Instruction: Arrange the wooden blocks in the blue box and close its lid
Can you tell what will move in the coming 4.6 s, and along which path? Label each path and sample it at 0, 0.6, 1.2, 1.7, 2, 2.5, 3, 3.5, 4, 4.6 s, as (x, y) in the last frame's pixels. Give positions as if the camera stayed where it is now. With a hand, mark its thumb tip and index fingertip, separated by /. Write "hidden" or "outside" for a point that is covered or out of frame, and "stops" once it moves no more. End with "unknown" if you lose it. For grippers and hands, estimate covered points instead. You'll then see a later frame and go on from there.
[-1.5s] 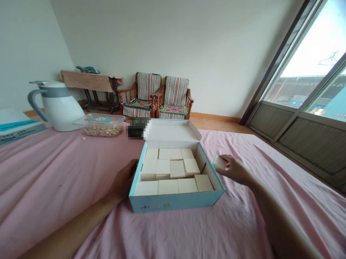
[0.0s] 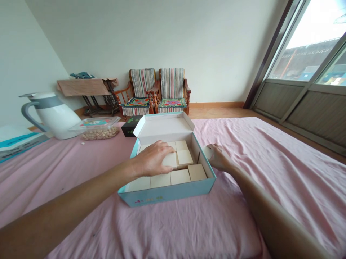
pale wooden block: (208, 153) (208, 152) (208, 152) (219, 137) (170, 144) (143, 148) (155, 145) (168, 138) (170, 138) (178, 146)
left hand: (173, 168)/(176, 155) (175, 169)/(177, 155) (148, 149)/(152, 146) (117, 143)/(121, 140) (120, 153)/(124, 151) (124, 157)/(129, 155) (125, 159)/(130, 155) (127, 159)/(131, 157) stops
right hand: (203, 158)/(206, 152) (202, 158)/(205, 152) (205, 158)/(204, 152) (212, 141)/(219, 133) (168, 152)/(167, 140) (143, 157)/(140, 143) (154, 155)/(153, 142) (165, 147)/(165, 134) (168, 146)/(168, 133) (180, 153)/(178, 147)

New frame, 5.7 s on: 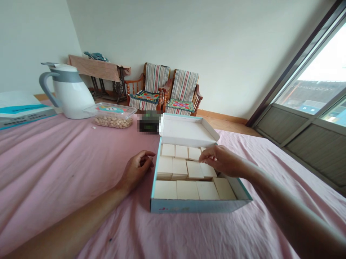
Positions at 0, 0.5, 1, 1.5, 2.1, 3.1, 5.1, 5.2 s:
left hand: (153, 158)/(156, 156) (153, 158)/(155, 156) (154, 158)/(156, 156) (154, 159)/(156, 156) (155, 159)/(156, 157) (153, 159)/(155, 157) (168, 134)/(174, 137) (168, 134)/(173, 136)
right hand: (208, 160)/(200, 164) (220, 156)/(213, 152) (215, 158)/(208, 153) (203, 158)/(198, 149) (216, 156)/(211, 158) (194, 165)/(182, 169) (237, 148)/(231, 152) (237, 148)/(230, 153)

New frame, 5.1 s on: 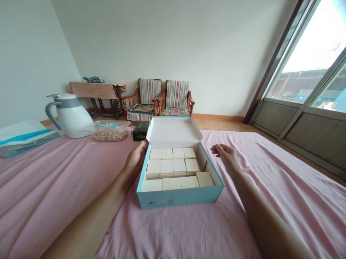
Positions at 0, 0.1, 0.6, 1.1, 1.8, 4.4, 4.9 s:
light blue cardboard box with hinged lid: (177, 173) (177, 173) (177, 172) (178, 173) (181, 174) (196, 139) (196, 139)
left hand: (151, 141)/(159, 143) (151, 140)/(159, 142) (149, 143)/(153, 144) (153, 152)/(154, 140) (146, 164)/(158, 167) (143, 196)/(149, 178) (145, 197)/(152, 177)
right hand: (216, 145)/(213, 149) (216, 145)/(212, 150) (210, 150)/(207, 158) (207, 152)/(199, 152) (208, 162)/(198, 166) (229, 151)/(225, 154) (260, 153)/(258, 155)

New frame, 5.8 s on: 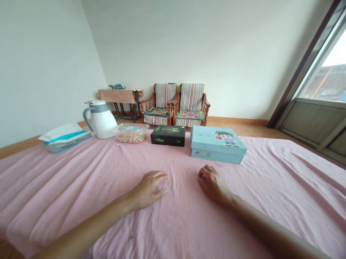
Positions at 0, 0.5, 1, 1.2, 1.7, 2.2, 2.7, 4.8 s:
clear plastic container of nuts: (131, 133) (131, 133) (131, 133) (131, 133) (132, 133) (133, 141) (138, 148) (135, 142)
left hand: (167, 191)/(171, 178) (164, 153)/(164, 145) (167, 141)/(162, 130) (157, 136)/(150, 126) (138, 135)/(138, 135) (140, 145)/(141, 144) (145, 152)/(145, 152) (199, 121)/(197, 122)
right hand: (203, 178)/(201, 180) (203, 178)/(200, 179) (204, 177)/(200, 179) (203, 177)/(200, 179) (203, 178)/(200, 179) (204, 178)/(200, 179) (204, 178)/(201, 179) (230, 123)/(232, 121)

